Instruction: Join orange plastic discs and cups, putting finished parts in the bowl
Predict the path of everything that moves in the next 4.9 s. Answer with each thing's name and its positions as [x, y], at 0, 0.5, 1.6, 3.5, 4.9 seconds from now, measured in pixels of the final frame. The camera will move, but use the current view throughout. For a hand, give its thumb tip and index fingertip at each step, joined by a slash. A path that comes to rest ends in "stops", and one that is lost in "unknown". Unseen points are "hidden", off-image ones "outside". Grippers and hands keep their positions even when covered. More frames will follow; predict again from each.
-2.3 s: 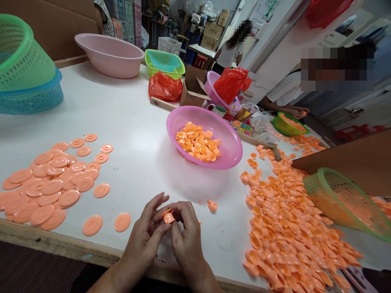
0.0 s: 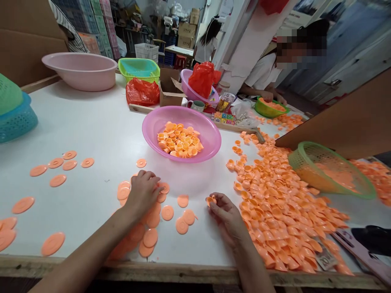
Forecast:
pile of orange discs: [142, 216] [130, 211] stops
small orange plastic cup: [211, 200] [170, 217] [160, 220] hidden hidden
orange plastic disc: hidden [172, 209] [161, 216] hidden hidden
left hand: [158, 186]/[160, 187] [170, 207]/[170, 209] [160, 223]/[165, 213] [167, 212]/[167, 212] [172, 225]/[170, 212]
right hand: [210, 202]/[210, 196] [173, 215]/[174, 218] [164, 221]/[162, 221] unknown

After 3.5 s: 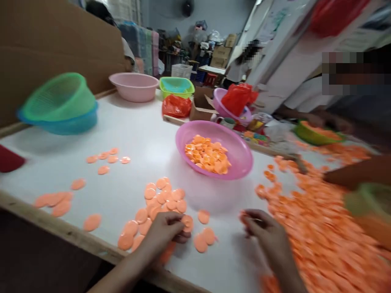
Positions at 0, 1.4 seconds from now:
left hand: [194, 223]/[193, 223] [198, 239]/[196, 225]

